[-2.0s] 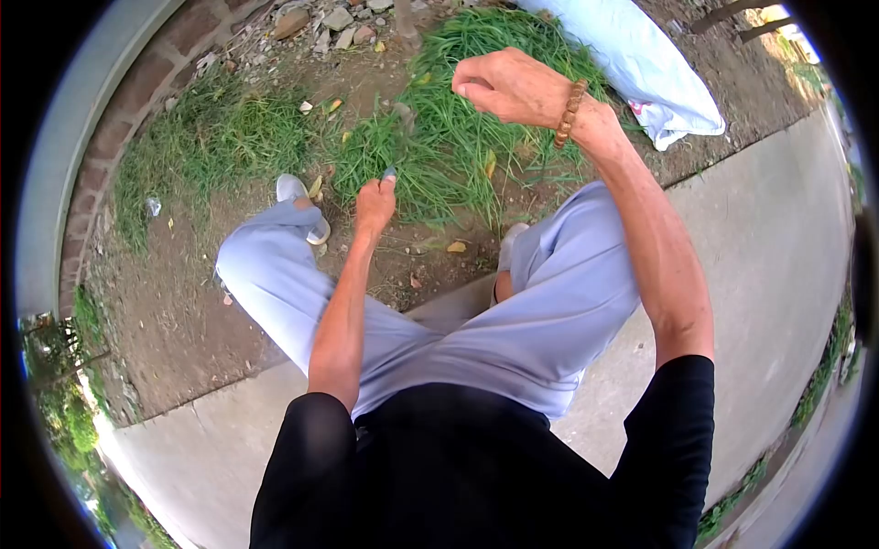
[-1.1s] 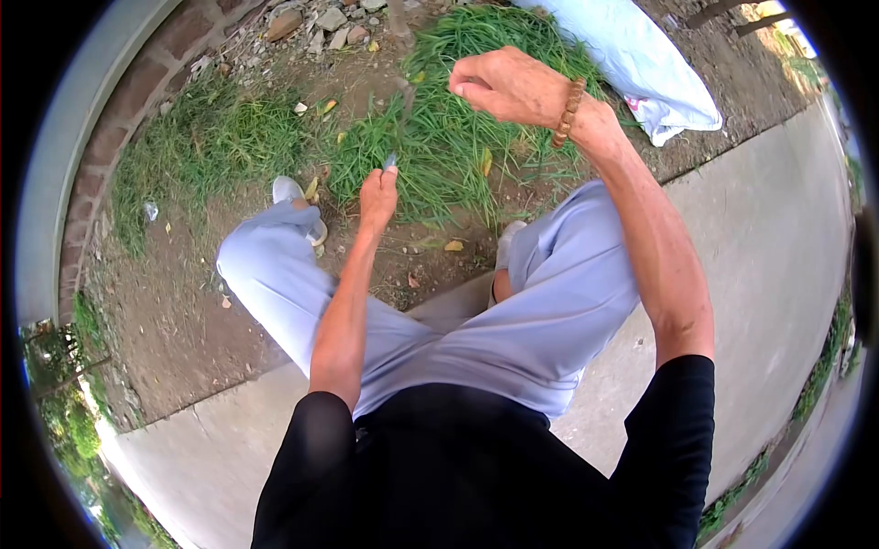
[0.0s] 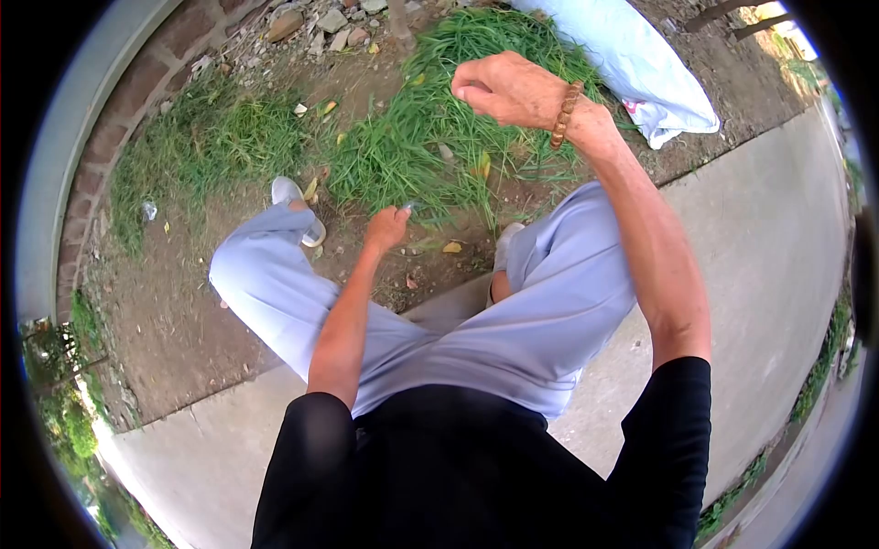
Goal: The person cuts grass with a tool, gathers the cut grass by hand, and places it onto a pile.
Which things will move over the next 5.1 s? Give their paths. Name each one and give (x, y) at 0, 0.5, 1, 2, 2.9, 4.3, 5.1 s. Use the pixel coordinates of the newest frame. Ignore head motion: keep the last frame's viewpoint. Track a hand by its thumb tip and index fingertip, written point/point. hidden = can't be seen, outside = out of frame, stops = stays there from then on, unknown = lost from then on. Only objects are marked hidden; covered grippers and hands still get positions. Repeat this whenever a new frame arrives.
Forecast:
small sickle with blue-gray handle: (427, 188) (453, 177) (402, 147) (403, 186) (412, 177) (410, 175) (402, 167)
left hand: (407, 206)/(398, 216) (424, 201)/(416, 209) (390, 178)/(382, 192) (401, 208)/(395, 219) (403, 197)/(402, 215) (402, 192)/(401, 212) (397, 191)/(395, 205)

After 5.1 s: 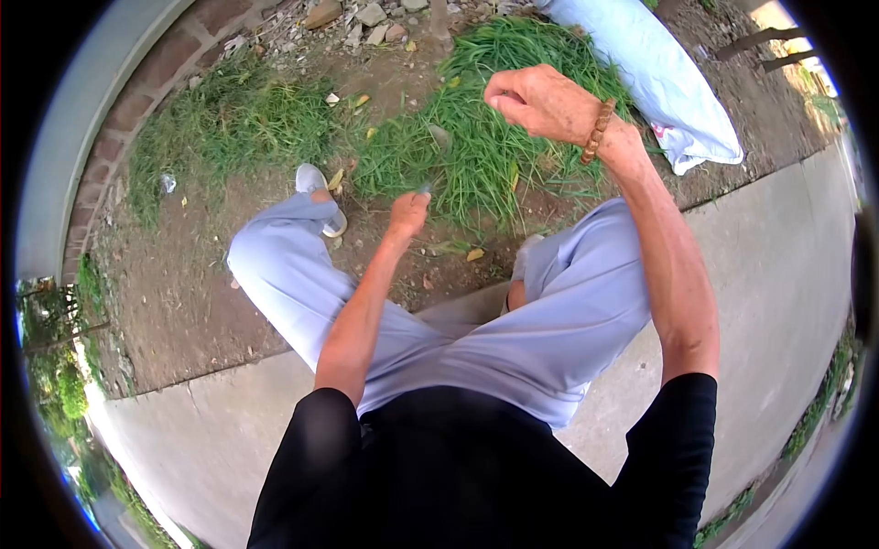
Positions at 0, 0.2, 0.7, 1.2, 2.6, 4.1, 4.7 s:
small sickle with blue-gray handle: (434, 167) (397, 154) (429, 174) (375, 166) (409, 149) (425, 181) (408, 145)
left hand: (427, 191)/(423, 204) (400, 179)/(401, 193) (427, 197)/(417, 207) (378, 185)/(377, 195) (410, 179)/(407, 187) (414, 201)/(410, 208) (409, 176)/(406, 188)
right hand: (498, 95)/(497, 94) (504, 95)/(501, 93) (505, 100)/(505, 99) (505, 99)/(502, 95) (510, 96)/(508, 94) (519, 101)/(516, 99) (511, 97)/(513, 95)

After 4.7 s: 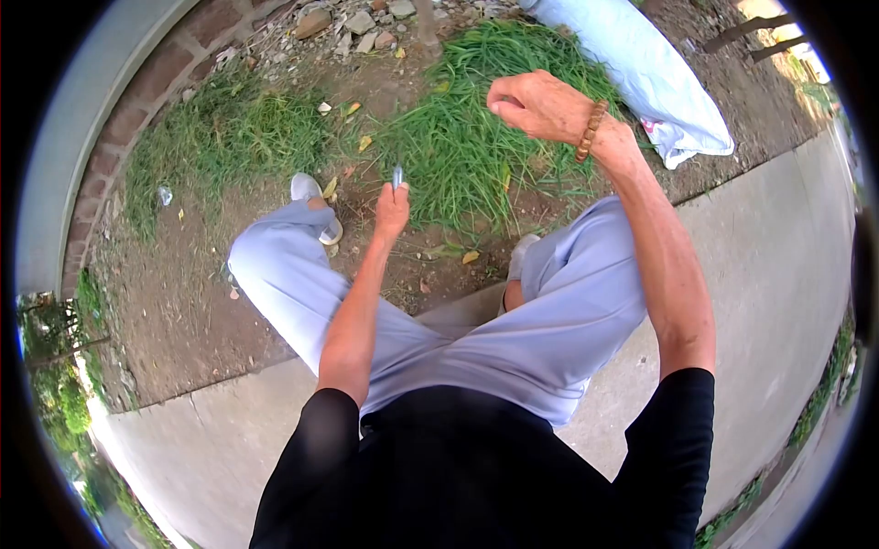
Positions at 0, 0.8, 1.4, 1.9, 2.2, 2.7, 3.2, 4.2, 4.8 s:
small sickle with blue-gray handle: (400, 151) (423, 171) (392, 144) (392, 167) (419, 156) (391, 152) (402, 179) (401, 141) (397, 162)
left hand: (401, 181)/(399, 193) (416, 195)/(408, 204) (397, 173)/(395, 185) (389, 185)/(384, 197) (415, 191)/(414, 204) (391, 176)/(386, 188) (394, 194)/(391, 207) (402, 172)/(396, 182) (397, 185)/(389, 191)

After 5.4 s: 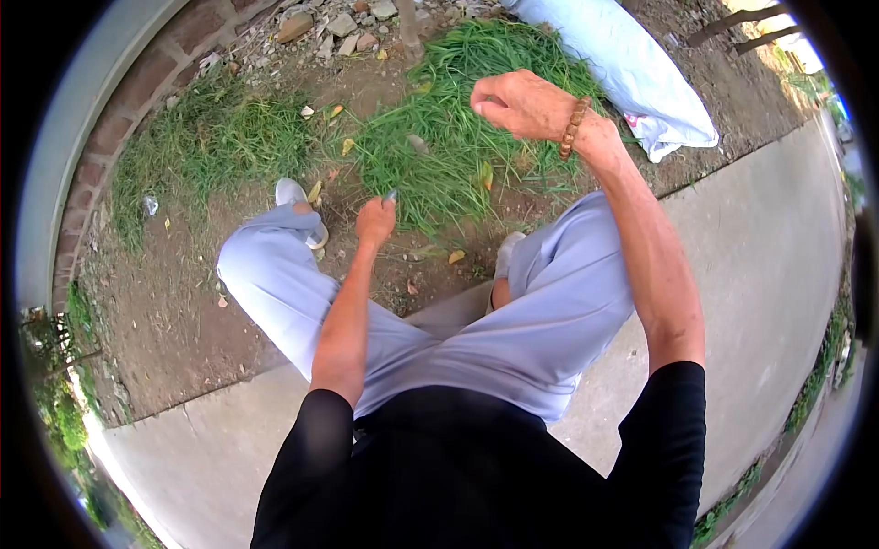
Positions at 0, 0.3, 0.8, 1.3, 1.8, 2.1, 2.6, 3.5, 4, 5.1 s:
small sickle with blue-gray handle: (404, 177) (427, 152) (401, 170) (438, 182) (441, 160) (444, 127) (447, 200) (422, 194) (444, 160) hidden
left hand: (391, 194)/(382, 201) (418, 182)/(410, 187) (391, 191)/(379, 197) (430, 205)/(425, 207) (425, 185)/(426, 194) (439, 161)/(437, 166) (450, 227)/(445, 239) (427, 220)/(423, 231) (436, 197)/(428, 203) (431, 200)/(434, 195)
right hand: (482, 102)/(482, 100) (478, 100)/(478, 99) (480, 101)/(480, 98) (479, 104)/(477, 100) (478, 107)/(477, 103) (484, 103)/(482, 99) (490, 101)/(488, 96) (487, 106)/(487, 101) (482, 106)/(483, 103) (351, 301)/(335, 269)

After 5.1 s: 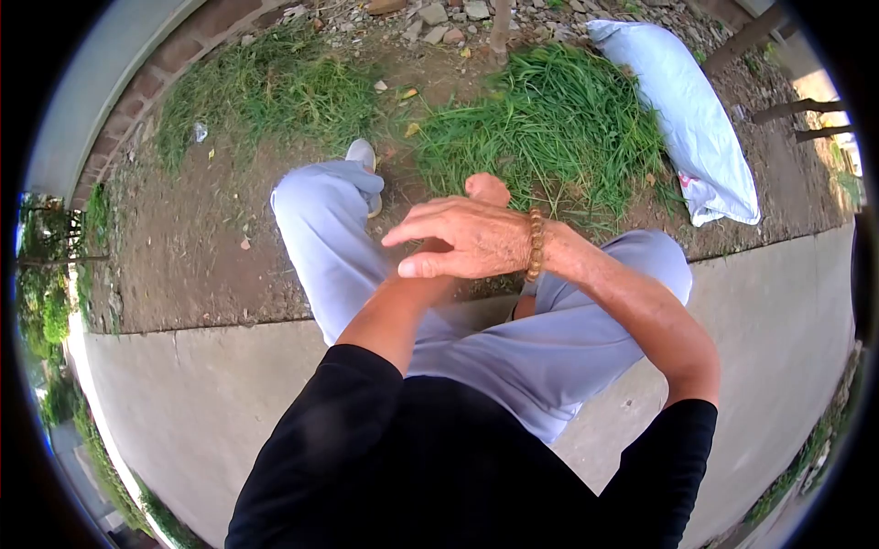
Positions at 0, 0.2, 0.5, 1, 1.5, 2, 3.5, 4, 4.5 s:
small sickle with blue-gray handle: hidden hidden (468, 201) (492, 153) (494, 176) (479, 198) (481, 198) (475, 160) (485, 156)
left hand: (485, 204)/(488, 200) (489, 212)/(491, 208) (453, 226)/(442, 223) (480, 188)/(469, 193) (486, 198)/(483, 209) (465, 216)/(455, 222) (479, 222)/(472, 233) (468, 195)/(461, 200) (477, 188)/(469, 199)
right hand: (408, 271)/(395, 238) (403, 295)/(396, 283) (508, 173)/(506, 165) (577, 117)/(571, 112) (563, 119)/(559, 116) (565, 122)/(561, 118) (558, 122)/(556, 118) stops

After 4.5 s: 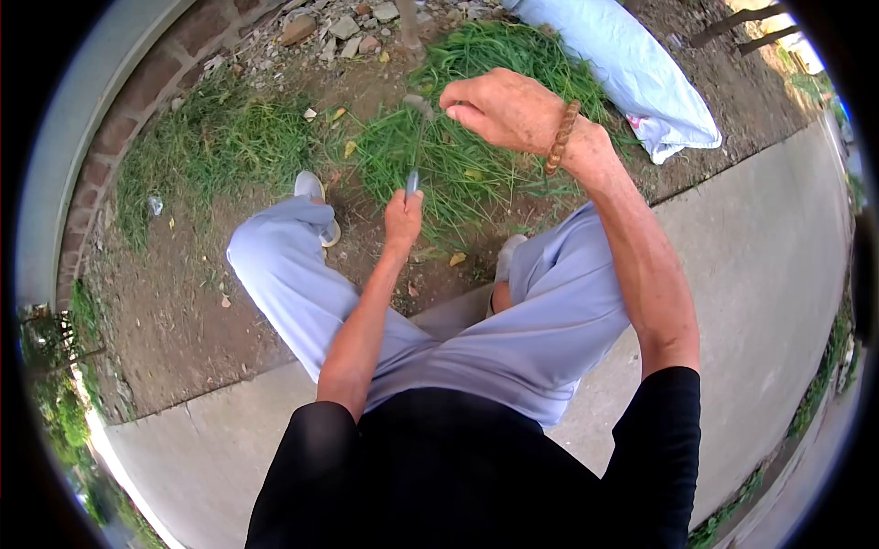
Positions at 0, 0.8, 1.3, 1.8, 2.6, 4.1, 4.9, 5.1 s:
small sickle with blue-gray handle: (418, 155) (409, 153) (443, 184) (419, 191) (427, 192) (411, 185) (420, 183) (411, 173)
left hand: (417, 190)/(413, 202) (409, 187)/(409, 200) (437, 213)/(429, 224) (422, 214)/(416, 222) (429, 217)/(425, 227) (416, 208)/(407, 216) (422, 210)/(413, 217) (412, 198)/(404, 208)

